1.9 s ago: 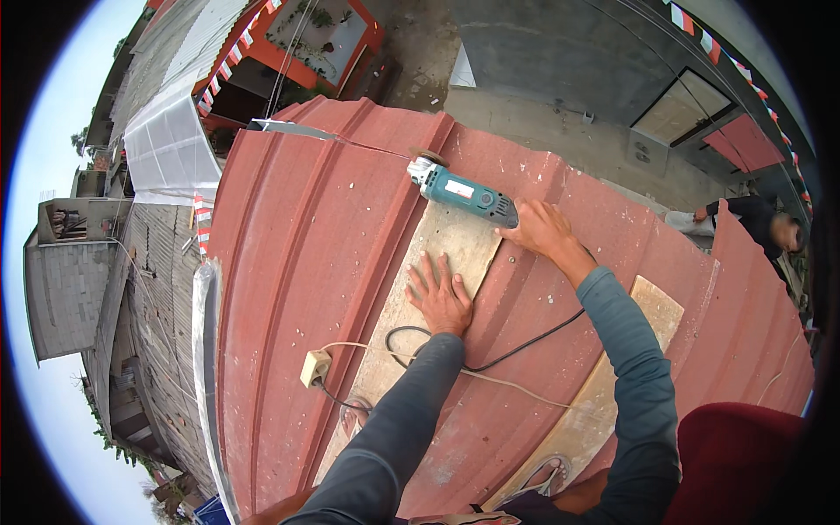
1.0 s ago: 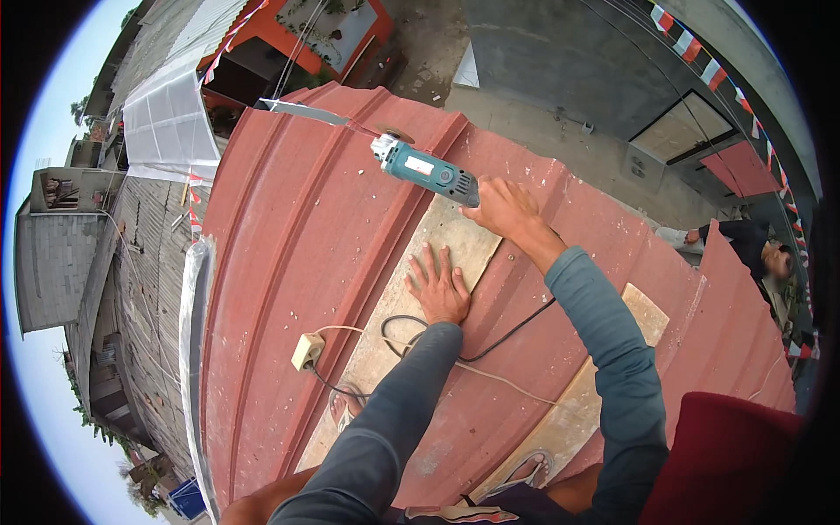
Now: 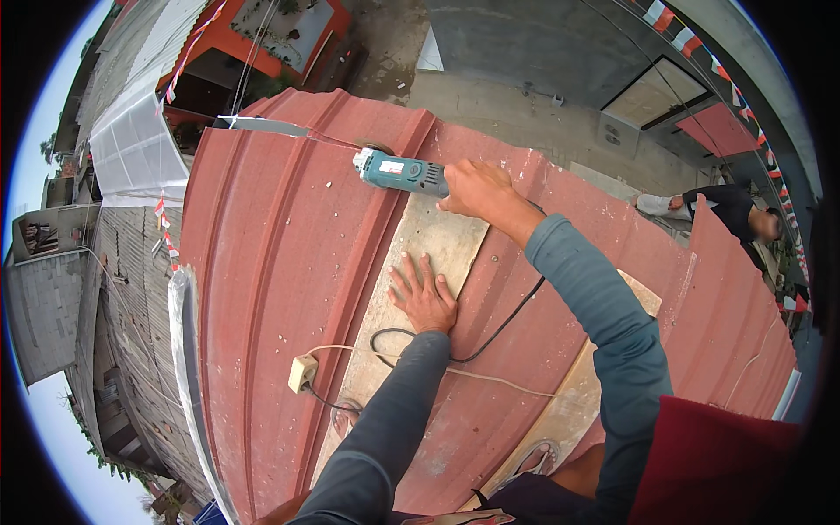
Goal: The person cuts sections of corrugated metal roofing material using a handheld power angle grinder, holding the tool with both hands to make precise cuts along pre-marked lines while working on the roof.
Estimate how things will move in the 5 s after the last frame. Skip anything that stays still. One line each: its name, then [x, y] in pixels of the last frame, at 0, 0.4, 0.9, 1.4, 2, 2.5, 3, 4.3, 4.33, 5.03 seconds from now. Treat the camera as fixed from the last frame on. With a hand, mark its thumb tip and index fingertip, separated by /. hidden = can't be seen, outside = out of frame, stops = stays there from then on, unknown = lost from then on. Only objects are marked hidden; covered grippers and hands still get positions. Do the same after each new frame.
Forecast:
teal angle grinder: [411, 175] [407, 172] [396, 212] [324, 259] [309, 305] stops
red metal roofing piece: [375, 121] [375, 121] [375, 121] [375, 121] [375, 121] [375, 121] [375, 121] [371, 114] [370, 113] [377, 102]
right hand: [444, 207]/[457, 182] [446, 202]/[456, 174] [446, 238]/[462, 209] [376, 264]/[371, 234] [353, 287]/[325, 279] [349, 304]/[326, 274] [403, 117]/[419, 98] [383, 93]/[394, 88] [382, 93]/[392, 88] [398, 83]/[406, 85]

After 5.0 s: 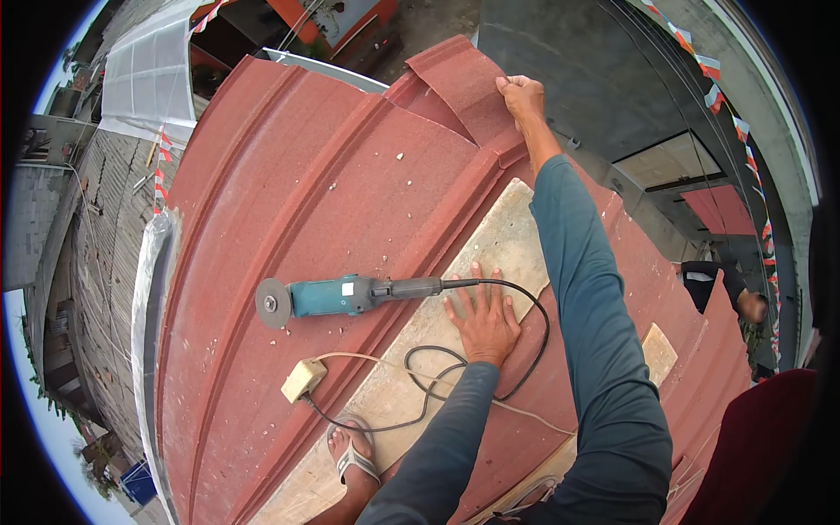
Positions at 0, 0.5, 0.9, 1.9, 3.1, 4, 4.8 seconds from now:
red metal roofing piece: [470, 89] [549, 96] [660, 147] [747, 274] [793, 314] [793, 314] hidden
left hand: [505, 300]/[496, 271] [500, 300]/[489, 271] [498, 297]/[485, 268] [477, 287]/[458, 261] [477, 288]/[459, 263] [489, 292]/[477, 263] [481, 288]/[468, 259]
right hand: [495, 79]/[499, 84] [565, 69]/[569, 75] [670, 117]/[673, 128] [766, 264]/[762, 271] [712, 314]/[759, 272] [603, 358]/[625, 328] unknown

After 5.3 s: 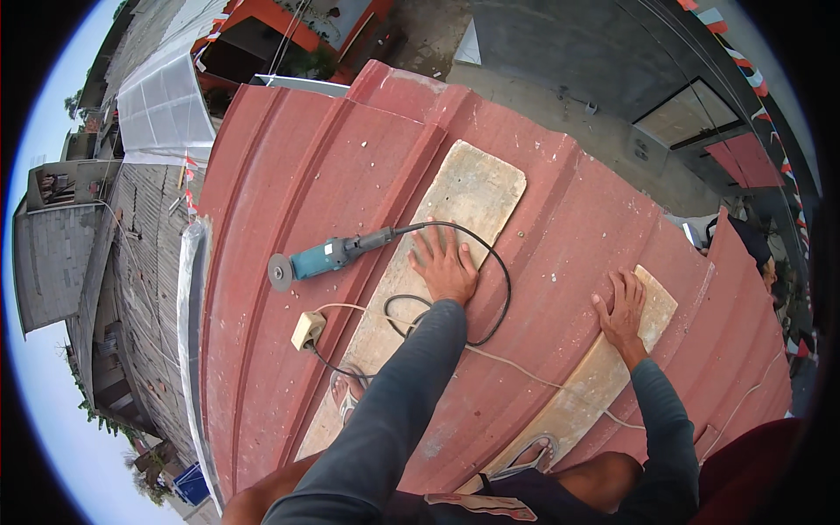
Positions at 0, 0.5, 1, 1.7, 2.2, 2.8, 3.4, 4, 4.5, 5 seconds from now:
teal angle grinder: [325, 257] [327, 259] [319, 263] [311, 266] [307, 246] [354, 117] [377, 133] stops
right hand: [597, 296]/[614, 268] [350, 263]/[336, 228] [351, 251]/[348, 230] [339, 260]/[340, 244] [341, 274]/[350, 248] [383, 155]/[403, 132] [403, 163]/[418, 153] stops

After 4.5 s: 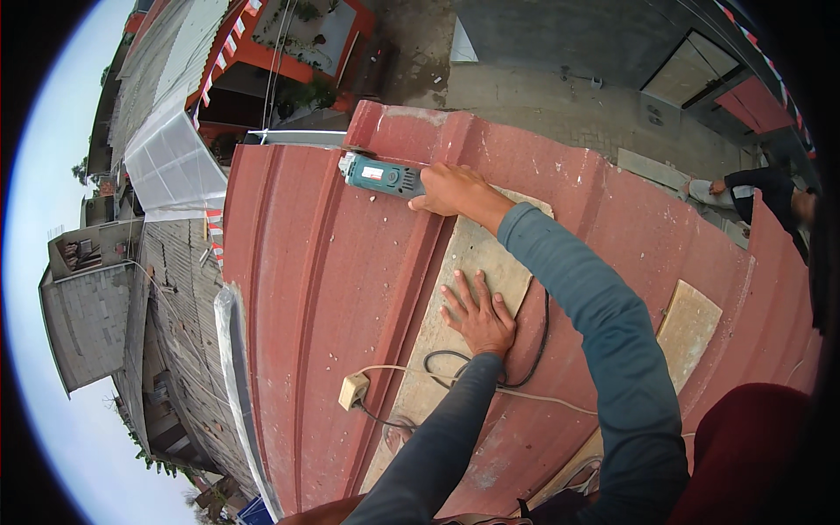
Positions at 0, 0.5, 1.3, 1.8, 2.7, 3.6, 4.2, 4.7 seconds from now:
teal angle grinder: [387, 177] [391, 178] [399, 177] [406, 179] [420, 182] [427, 183] [435, 184] [435, 188]
right hand: [419, 206]/[431, 188] [423, 206]/[436, 189] [431, 207]/[444, 189] [439, 208]/[451, 188] [455, 213]/[468, 193] [464, 213]/[477, 194] [473, 215]/[489, 196] [473, 221]/[483, 201]

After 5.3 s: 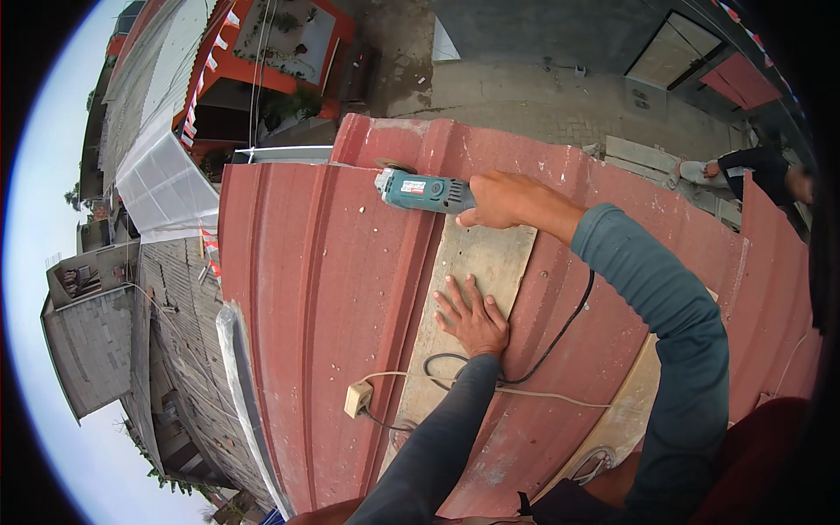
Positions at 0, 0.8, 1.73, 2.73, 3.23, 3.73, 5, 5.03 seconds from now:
teal angle grinder: [430, 193] [432, 193] [455, 205] [457, 204] [453, 200] [448, 195] [426, 197] [424, 196]
right hand: [466, 224]/[486, 205] [472, 224]/[501, 209] [493, 243]/[514, 211] [496, 239]/[517, 214] [490, 233]/[513, 210] [483, 226]/[511, 207] [465, 226]/[482, 205] [464, 225]/[482, 204]

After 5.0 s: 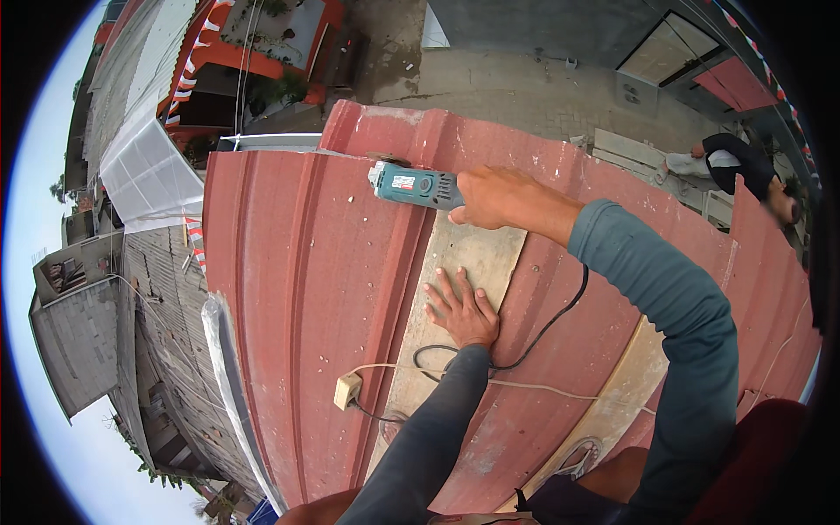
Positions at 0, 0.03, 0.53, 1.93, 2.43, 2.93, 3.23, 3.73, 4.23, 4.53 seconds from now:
teal angle grinder: [420, 188] [418, 187] [420, 185] [348, 285] stops
paint-flecked red metal roofing piece: [378, 131] [378, 131] [378, 131] [378, 131] [378, 131] [382, 113] [385, 110] [379, 121] [386, 120] [392, 131]
left hand: [477, 289]/[457, 267] [477, 288]/[457, 267] [480, 289]/[460, 266] [502, 285]/[464, 260] [491, 283]/[472, 259] [495, 285]/[476, 260] [504, 288]/[483, 263] [498, 284]/[481, 260] [488, 282]/[469, 258] [485, 282]/[467, 258]
right hand: [459, 218]/[476, 197] [458, 218]/[476, 196] [459, 216]/[481, 197] [394, 272]/[376, 253] [361, 186]/[362, 161] [356, 133]/[349, 126] [346, 128]/[334, 123] [349, 105]/[341, 105] [378, 77]/[362, 81] [383, 91]/[379, 93]

